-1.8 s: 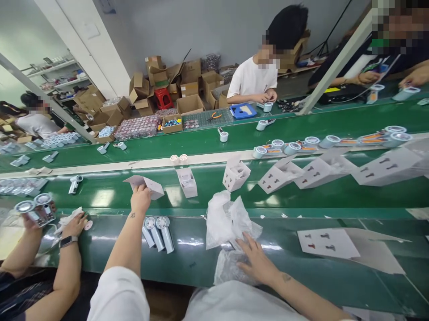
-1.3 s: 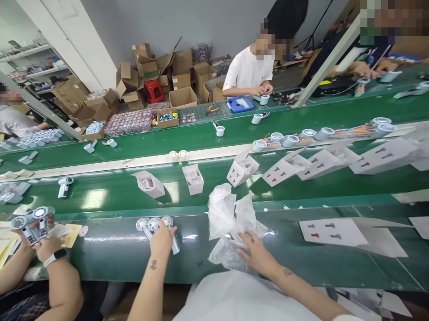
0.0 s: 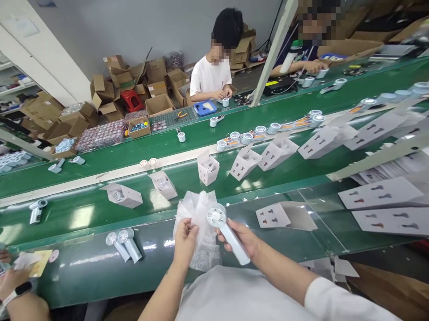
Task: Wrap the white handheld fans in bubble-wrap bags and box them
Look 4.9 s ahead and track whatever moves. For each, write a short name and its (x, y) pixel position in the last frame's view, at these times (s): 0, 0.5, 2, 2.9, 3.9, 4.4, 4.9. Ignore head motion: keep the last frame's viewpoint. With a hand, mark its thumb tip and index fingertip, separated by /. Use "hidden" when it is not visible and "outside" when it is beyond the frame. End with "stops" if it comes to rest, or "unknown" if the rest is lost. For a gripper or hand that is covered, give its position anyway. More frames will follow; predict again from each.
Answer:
white handheld fan: (227, 232) (221, 249) (233, 269) (206, 279) (215, 270) (233, 270) (322, 220)
bubble-wrap bag: (200, 223) (198, 242) (200, 234) (189, 225) (212, 233) (224, 251) (274, 207)
left hand: (197, 226)/(193, 220) (182, 252)/(190, 230) (167, 241)/(174, 238) (173, 259)/(175, 259) (200, 268)/(199, 273) (239, 290)/(233, 253) (283, 202)/(276, 206)
right hand: (225, 221)/(218, 228) (223, 245)/(214, 247) (223, 249)/(221, 264) (199, 265)/(197, 254) (218, 261)/(224, 266) (244, 271)/(239, 273) (297, 227)/(287, 203)

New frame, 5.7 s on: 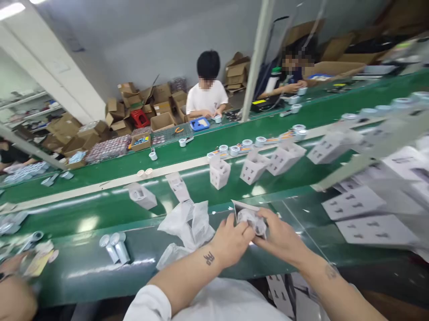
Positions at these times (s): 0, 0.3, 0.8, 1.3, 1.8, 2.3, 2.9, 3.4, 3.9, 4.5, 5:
white product box: (249, 218) (204, 224) (117, 206) (129, 200) stops
white handheld fan: (251, 221) (191, 221) hidden hidden hidden hidden hidden hidden hidden hidden hidden
white handheld fan: (120, 247) (120, 247) (120, 247) (120, 248) (138, 244) (209, 238) (198, 284) (193, 285) (191, 287) (174, 265) (203, 264)
bubble-wrap bag: (251, 221) (191, 221) hidden hidden hidden hidden hidden hidden hidden hidden hidden
bubble-wrap bag: (172, 256) (172, 256) (172, 256) (172, 256) (172, 256) (168, 268) (168, 268) (159, 265) (154, 264) (165, 234) (194, 251)
left hand: (244, 242)/(249, 231) (189, 240)/(192, 237) (108, 213)/(109, 215) (121, 240)/(116, 242) (139, 248)/(134, 252) (192, 271)/(190, 270) (177, 278)/(179, 281) (172, 283)/(166, 275) (170, 277)/(174, 282) (161, 254)/(161, 251) (184, 259)/(185, 254)
right hand: (251, 232)/(253, 214) (198, 233)/(195, 212) (172, 232)/(180, 223) (171, 246)/(174, 237) (163, 235)/(164, 240) (205, 228)/(201, 232) (190, 280)/(185, 274) (181, 279)/(183, 271) (177, 276)/(179, 272) (169, 250)/(176, 258) (218, 269)/(224, 282)

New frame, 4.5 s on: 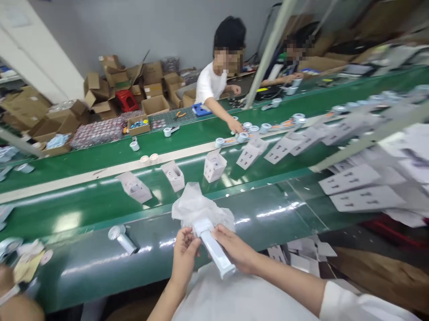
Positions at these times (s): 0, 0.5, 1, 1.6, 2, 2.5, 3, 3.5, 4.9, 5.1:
white product box: (363, 199) (363, 199) (363, 199) (258, 200) (241, 205) (239, 215) (240, 211) (144, 228) (118, 188) (118, 188)
white handheld fan: (213, 245) (261, 240) (314, 216) (280, 200) (280, 210) (275, 209) (258, 215) hidden hidden hidden
white handheld fan: (122, 238) (122, 238) (122, 238) (122, 238) (122, 238) (122, 238) (122, 238) hidden (199, 220) (224, 216)
bubble-wrap bag: (199, 217) (238, 228) (284, 219) (247, 204) (250, 212) (251, 211) (249, 216) hidden hidden hidden
bubble-wrap bag: hidden hidden hidden hidden hidden hidden hidden (202, 227) (202, 227) (190, 235)
left hand: (197, 237)/(193, 234) (234, 238)/(229, 233) (294, 212)/(279, 212) (236, 186)/(226, 189) (239, 199)/(232, 202) (251, 210)/(250, 207) (269, 235)/(262, 223) (145, 232)/(144, 243) (210, 236)/(207, 236) (216, 238)/(207, 239)
right hand: (209, 231)/(215, 238) (271, 243)/(278, 253) (410, 196)/(405, 181) (285, 183)/(278, 183) (260, 198)/(255, 199) (267, 208)/(254, 204) (263, 205)/(260, 209) unknown

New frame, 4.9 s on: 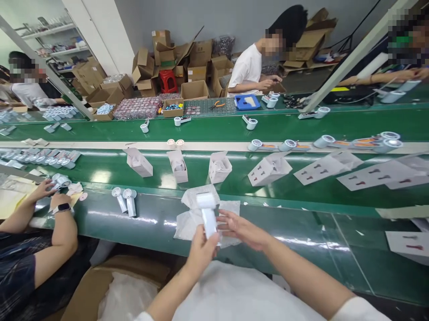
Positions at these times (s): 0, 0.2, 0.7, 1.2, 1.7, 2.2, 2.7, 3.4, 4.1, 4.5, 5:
white product box: (409, 245) (409, 245) (409, 245) (409, 245) (409, 245) (409, 245) (409, 245) outside (266, 212) (267, 207) (260, 216)
white handheld fan: (208, 215) (234, 220) (230, 247) (231, 255) (238, 264) (273, 274) (308, 275) (289, 250) (232, 212) (255, 224) (252, 203)
bubble-wrap bag: (188, 225) (194, 225) (198, 216) (201, 219) (199, 221) (269, 247) (334, 286) (304, 252) (237, 212) (259, 223) (255, 204)
left hand: (215, 234)/(211, 233) (220, 237)/(210, 235) (207, 236)/(209, 238) (206, 252)/(212, 246) (223, 254)/(231, 256) (267, 258)/(262, 247) (316, 259)/(302, 246) (301, 235)/(282, 247) (231, 205)/(222, 208) (253, 205)/(244, 210) (249, 195)/(241, 199)
right hand: (221, 222)/(215, 217) (232, 219)/(228, 217) (224, 243)/(216, 230) (221, 240)/(223, 238) (226, 246)/(222, 238) (289, 266)/(297, 276) (371, 298)/(380, 308) outside (284, 227)/(282, 227) (309, 226)/(291, 208) (288, 233)/(270, 206)

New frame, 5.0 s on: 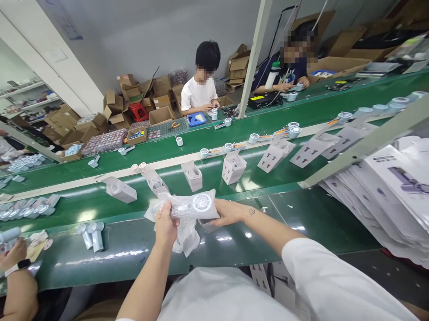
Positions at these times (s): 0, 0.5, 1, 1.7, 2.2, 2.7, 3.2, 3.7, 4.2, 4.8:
white product box: (211, 217) (210, 211) (217, 217) (196, 227) (98, 198) (95, 196) (109, 191) stops
white handheld fan: (190, 207) (207, 214) hidden hidden hidden hidden hidden hidden hidden hidden
white handheld fan: (97, 235) (97, 235) (97, 235) (97, 235) (101, 236) (104, 243) (179, 214) (196, 227) (193, 234) (208, 259)
bubble-wrap bag: (186, 207) (207, 213) hidden hidden hidden hidden hidden hidden hidden hidden
bubble-wrap bag: (162, 209) (162, 209) (162, 209) (162, 209) (162, 209) (162, 209) (162, 210) (169, 209) (166, 220) (197, 240)
left hand: (172, 201)/(172, 205) (203, 218)/(204, 217) (218, 227)/(218, 218) (185, 248)/(188, 230) (106, 244)/(102, 250) (103, 253)/(112, 258) (163, 215)/(165, 221) (176, 213)/(180, 215) (167, 227)/(171, 228) (189, 248)/(194, 253)
right hand: (214, 225)/(201, 205) (213, 227)/(211, 208) (215, 234)/(214, 215) (196, 236)/(186, 218) (103, 208)/(96, 193) (99, 206)/(99, 190) (173, 212)/(176, 211) (194, 223)/(191, 217) (187, 228)/(188, 225) (208, 240)/(216, 245)

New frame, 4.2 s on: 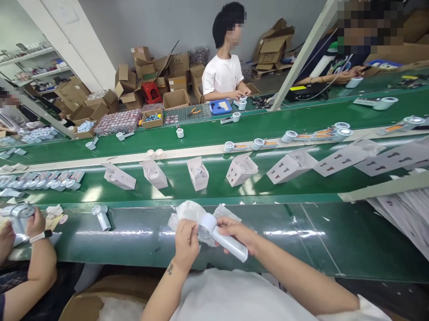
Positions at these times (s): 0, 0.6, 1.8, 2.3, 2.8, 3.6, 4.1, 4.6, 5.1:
white handheld fan: (223, 237) (247, 271) (261, 231) (260, 225) stops
white handheld fan: (101, 216) (101, 216) (101, 213) (199, 221) (257, 248) (249, 257) (246, 265) (241, 259) (235, 225)
white handheld fan: hidden hidden hidden hidden hidden hidden (88, 235) (88, 235) (143, 228)
bubble-wrap bag: (191, 217) (230, 246) (258, 227) stops
bubble-wrap bag: (227, 215) (227, 215) (227, 215) (227, 215) (219, 227) (221, 211) (231, 243) (235, 251) (235, 225)
left hand: (195, 227)/(200, 228) (226, 257)/(231, 263) (111, 213)/(104, 218) (200, 232)/(200, 232) (213, 249)/(219, 246) (225, 248)/(231, 249) (236, 253)/(238, 258) (252, 278)/(256, 283) (155, 233)/(153, 239)
right hand: (217, 230)/(216, 225) (246, 250)/(255, 257) (260, 241)/(261, 234) (237, 231)/(234, 228) (254, 240)/(250, 242) (244, 247)/(240, 234) (244, 254)/(253, 260) (231, 249)/(229, 240) (221, 227)/(223, 216)

